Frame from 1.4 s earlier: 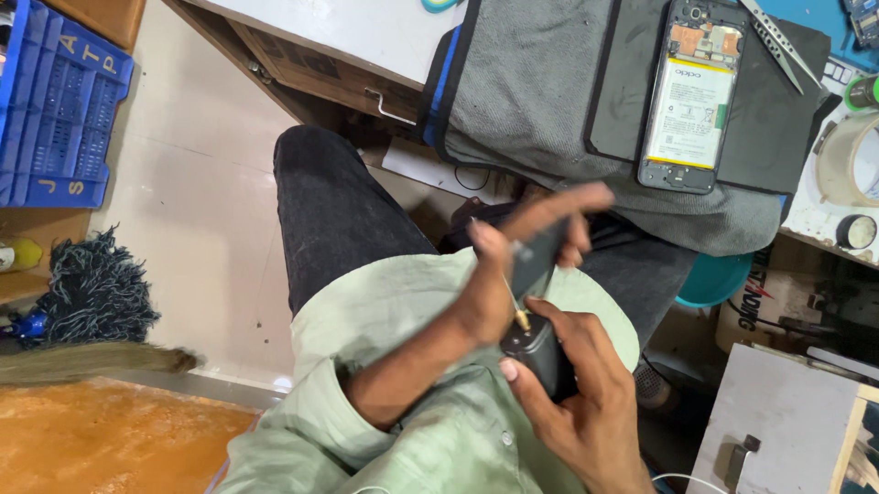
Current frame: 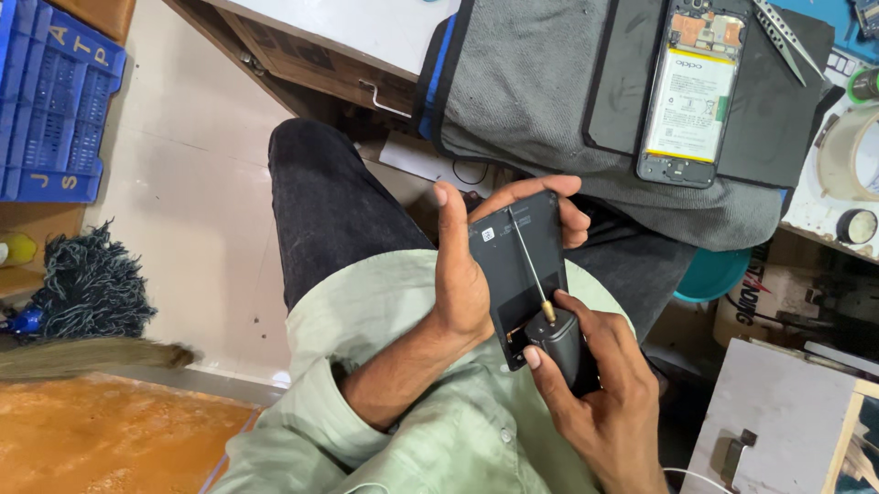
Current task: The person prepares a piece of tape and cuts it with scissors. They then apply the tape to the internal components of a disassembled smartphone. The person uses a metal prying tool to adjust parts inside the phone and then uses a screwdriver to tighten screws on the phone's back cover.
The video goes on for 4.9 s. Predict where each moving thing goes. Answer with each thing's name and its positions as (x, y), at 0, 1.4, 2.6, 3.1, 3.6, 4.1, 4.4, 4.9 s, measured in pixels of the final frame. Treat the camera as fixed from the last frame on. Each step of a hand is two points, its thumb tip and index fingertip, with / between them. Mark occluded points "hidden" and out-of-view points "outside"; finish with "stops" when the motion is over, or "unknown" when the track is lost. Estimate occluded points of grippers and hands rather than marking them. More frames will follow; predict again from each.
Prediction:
black phone display panel: (525, 274) (524, 273) (509, 260) stops
black rotary tool with thin metal rod: (559, 343) (539, 350) (535, 333) (532, 333) stops
left hand: (429, 185)/(565, 192) (428, 182)/(567, 185) (405, 173)/(540, 162) (409, 169)/(541, 155) (408, 173)/(538, 157) (407, 174)/(537, 165) (403, 174)/(536, 164) (399, 179)/(534, 165)
right hand: (529, 351)/(561, 296) (508, 363)/(543, 305) (504, 347)/(539, 289) (503, 345)/(533, 286) (503, 345)/(532, 289) (494, 349)/(524, 289) stops

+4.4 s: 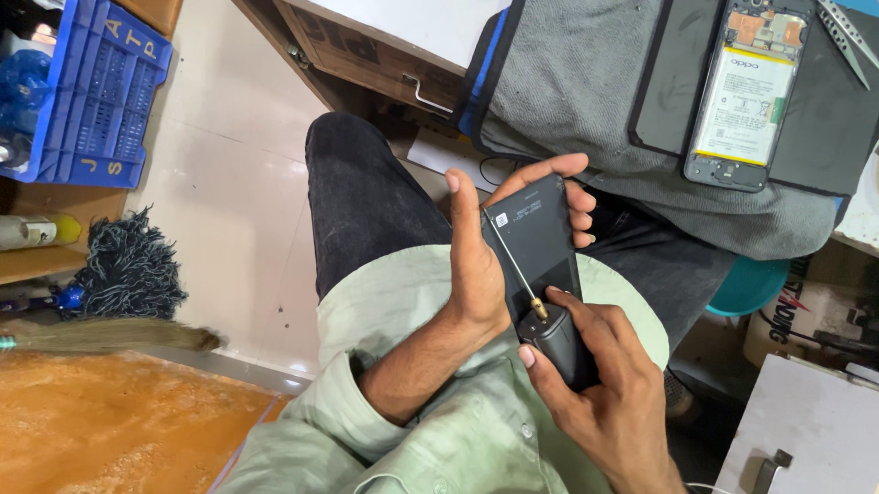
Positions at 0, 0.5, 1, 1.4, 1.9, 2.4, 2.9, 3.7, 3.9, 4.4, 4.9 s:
black phone display panel: (538, 263) (538, 263) (534, 263) (537, 266) (534, 265) (530, 260) (523, 256) (534, 261) stops
black rotary tool with thin metal rod: (554, 342) (556, 340) (551, 344) (552, 344) (549, 347) (546, 350) (548, 362) (553, 346) stops
left hand: (440, 173)/(574, 168) (437, 178)/(572, 169) (437, 176)/(570, 165) (439, 180)/(573, 166) (436, 179)/(570, 167) (429, 179)/(565, 166) (426, 172)/(552, 156) (432, 180)/(568, 170) (429, 178)/(565, 169) (428, 177)/(565, 166) (431, 182)/(573, 175)
right hand: (524, 350)/(554, 295) (526, 347)/(554, 292) (523, 353)/(553, 294) (524, 355)/(553, 296) (519, 359)/(550, 297) (519, 364)/(548, 301) (525, 375)/(550, 311) (523, 361)/(557, 297) stops

